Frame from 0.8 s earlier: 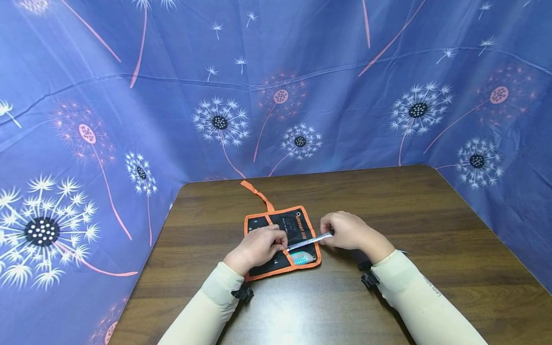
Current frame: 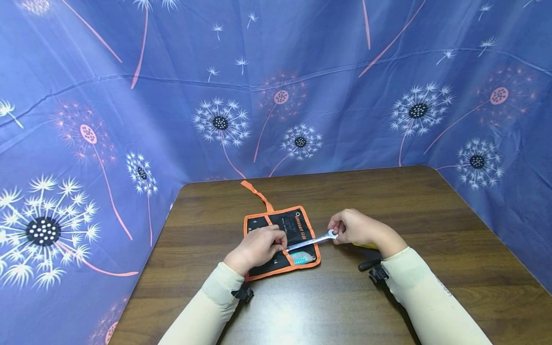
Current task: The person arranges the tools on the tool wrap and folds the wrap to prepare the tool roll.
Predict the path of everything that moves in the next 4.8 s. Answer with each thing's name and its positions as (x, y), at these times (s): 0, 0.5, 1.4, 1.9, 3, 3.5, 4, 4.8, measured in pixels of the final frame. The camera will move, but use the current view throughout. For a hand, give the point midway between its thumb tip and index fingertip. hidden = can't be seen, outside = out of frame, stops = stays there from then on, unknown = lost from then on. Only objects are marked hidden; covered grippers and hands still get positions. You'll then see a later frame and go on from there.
silver wrench: (310, 241) (306, 243) (300, 245) (297, 247) stops
right hand: (339, 239) (331, 244) (321, 246) (314, 247) (310, 249) (316, 246) (327, 241) (344, 235)

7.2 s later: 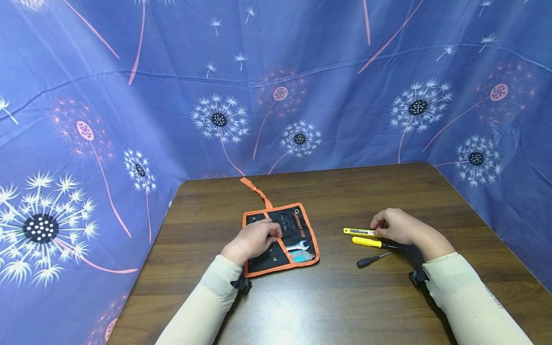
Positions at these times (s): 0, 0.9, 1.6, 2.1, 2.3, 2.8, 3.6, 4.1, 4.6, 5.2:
black and orange tool wrap: (281, 240) (280, 242) (282, 242) (284, 244) (285, 244) (287, 246) (290, 248) stops
yellow utility knife: (361, 231) (361, 230) (354, 226) (341, 224) (335, 224) (326, 226) (320, 230) (316, 235) (312, 239) (310, 241)
left hand: (283, 241) (282, 243) (283, 243) (285, 244) (286, 245) (288, 245) (291, 248) stops
right hand: (380, 234) (381, 237) (375, 232) (362, 228) (355, 229) (345, 230) (338, 233) (335, 238) (330, 242) (328, 244)

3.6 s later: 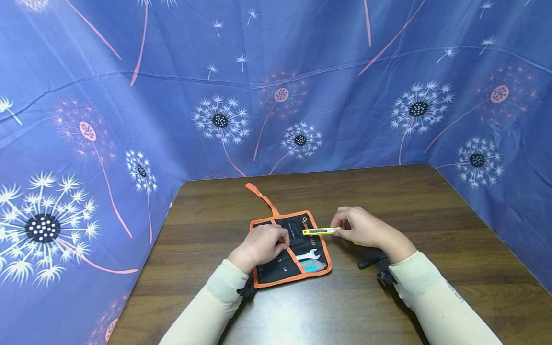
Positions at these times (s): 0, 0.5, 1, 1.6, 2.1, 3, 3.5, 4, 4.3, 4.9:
yellow utility knife: (321, 231) (317, 236) (313, 240) (310, 242) (308, 244) (304, 245) stops
right hand: (339, 234) (336, 239) (331, 243) (329, 245) (323, 246) (318, 248) (317, 247) (322, 247) (322, 245) (317, 248)

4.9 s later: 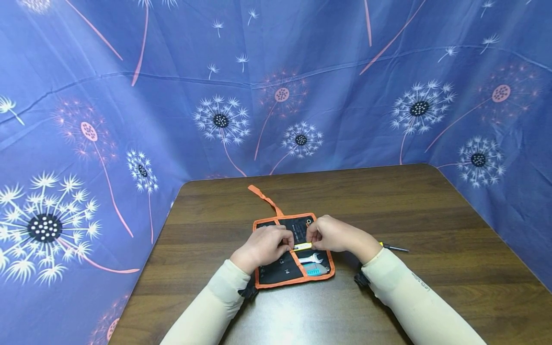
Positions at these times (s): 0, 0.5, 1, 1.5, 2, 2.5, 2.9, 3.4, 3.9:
right hand: (317, 247) (309, 249) (304, 250) (302, 250) (308, 248) (324, 242) (339, 239) (358, 239) (376, 244)

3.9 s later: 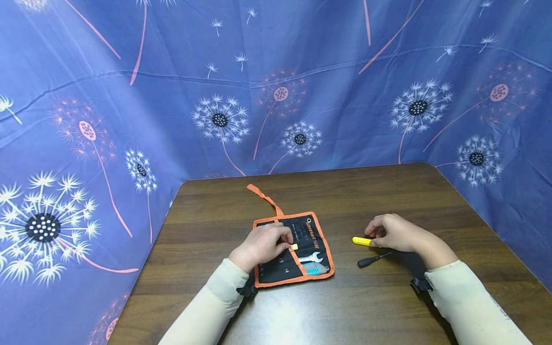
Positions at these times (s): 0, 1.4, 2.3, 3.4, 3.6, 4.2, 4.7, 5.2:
yellow-handled screwdriver: (366, 241) (373, 243) (372, 241) (356, 230) (354, 230) (346, 229) (336, 227) (329, 228)
right hand: (375, 243) (400, 252) (400, 250) (383, 237) (380, 236) (370, 234) (361, 232) (354, 232)

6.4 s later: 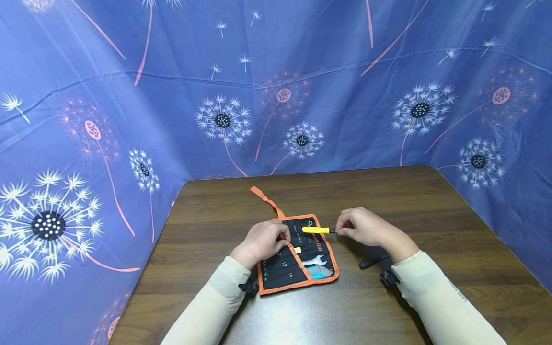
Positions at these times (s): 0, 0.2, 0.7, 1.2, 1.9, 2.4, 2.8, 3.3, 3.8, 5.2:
yellow-handled screwdriver: (322, 230) (321, 230) (317, 229) (314, 232) (312, 239) (311, 240) (310, 241) (308, 244) stops
right hand: (345, 234) (344, 234) (341, 233) (337, 235) (335, 240) (333, 242) (332, 243) (332, 243) (330, 243) (327, 242)

